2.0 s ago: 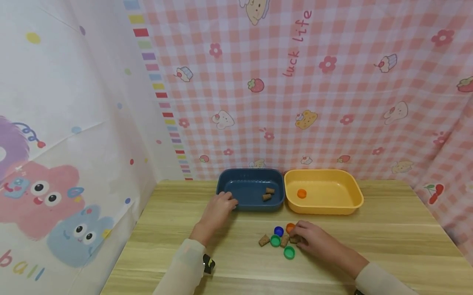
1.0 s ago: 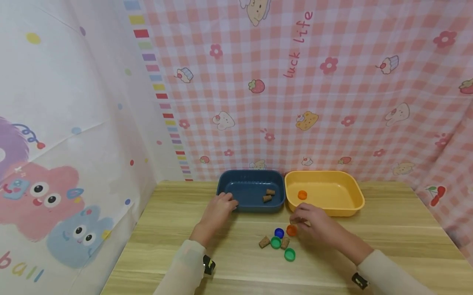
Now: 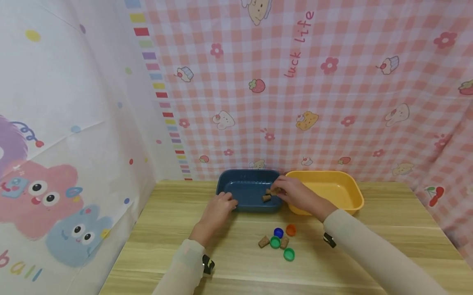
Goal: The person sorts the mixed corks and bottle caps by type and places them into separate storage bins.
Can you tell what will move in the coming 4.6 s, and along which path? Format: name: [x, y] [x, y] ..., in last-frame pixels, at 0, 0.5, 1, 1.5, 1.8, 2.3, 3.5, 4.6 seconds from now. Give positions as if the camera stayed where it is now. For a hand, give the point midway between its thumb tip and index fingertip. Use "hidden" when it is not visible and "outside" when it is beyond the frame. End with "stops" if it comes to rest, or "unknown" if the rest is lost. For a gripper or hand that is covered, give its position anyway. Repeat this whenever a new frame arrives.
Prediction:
right hand: [271, 192] [266, 189] [264, 187] [264, 187] [265, 187] [268, 187] [282, 222] [284, 227]

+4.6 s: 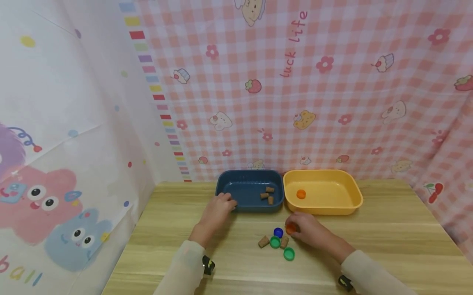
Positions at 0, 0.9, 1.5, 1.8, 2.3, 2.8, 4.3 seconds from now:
orange bottle cap: [291, 229] [293, 230] [301, 222] [308, 211] [316, 196] [315, 190] [316, 185]
right hand: [284, 227] [285, 228] [293, 220] [301, 210] [308, 196] [309, 189] [309, 185]

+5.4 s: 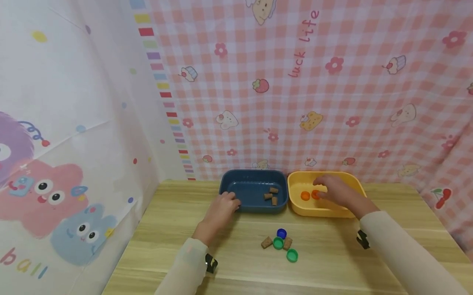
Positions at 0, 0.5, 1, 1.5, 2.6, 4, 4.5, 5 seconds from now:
green bottle cap: [292, 256] [292, 256] [292, 256] [292, 256] [293, 254] [313, 232] [319, 218] [324, 203]
right hand: [310, 188] [309, 195] [302, 213] [290, 234] [283, 251] [304, 231] [310, 218] [315, 203]

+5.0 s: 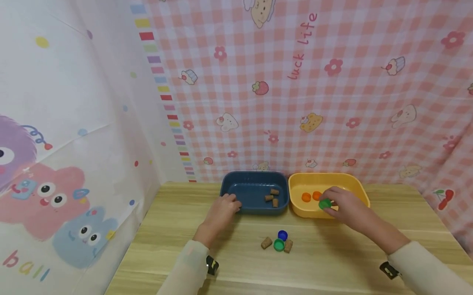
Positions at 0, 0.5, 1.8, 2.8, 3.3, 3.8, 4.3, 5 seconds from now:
green bottle cap: [324, 204] [328, 194] [336, 192] [331, 198] stops
right hand: [316, 205] [319, 194] [327, 192] [324, 193] [321, 191] [321, 193] [317, 202] [299, 227]

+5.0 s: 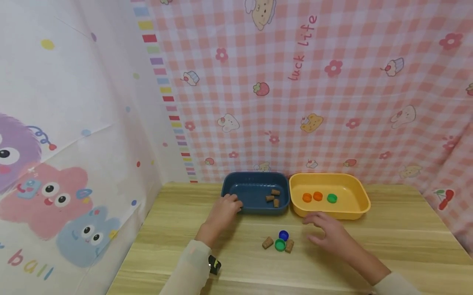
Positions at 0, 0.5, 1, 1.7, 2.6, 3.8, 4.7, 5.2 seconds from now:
brown cork: [289, 245] [289, 245] [289, 246] [290, 244] [290, 222] [281, 193] [277, 188] [277, 188]
right hand: [300, 227] [284, 239] [284, 244] [285, 241] [284, 219] [276, 191] [273, 187] [273, 187]

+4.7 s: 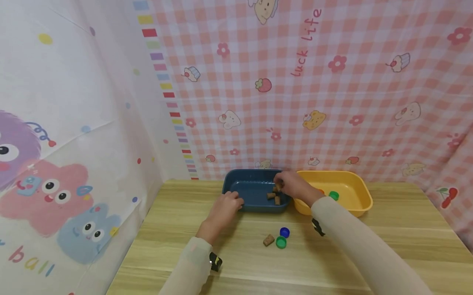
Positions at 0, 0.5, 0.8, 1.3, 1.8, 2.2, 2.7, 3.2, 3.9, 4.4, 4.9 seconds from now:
right hand: [274, 185] [274, 185] [273, 184] [273, 187] [280, 199] [282, 211] [281, 224] [279, 231] stops

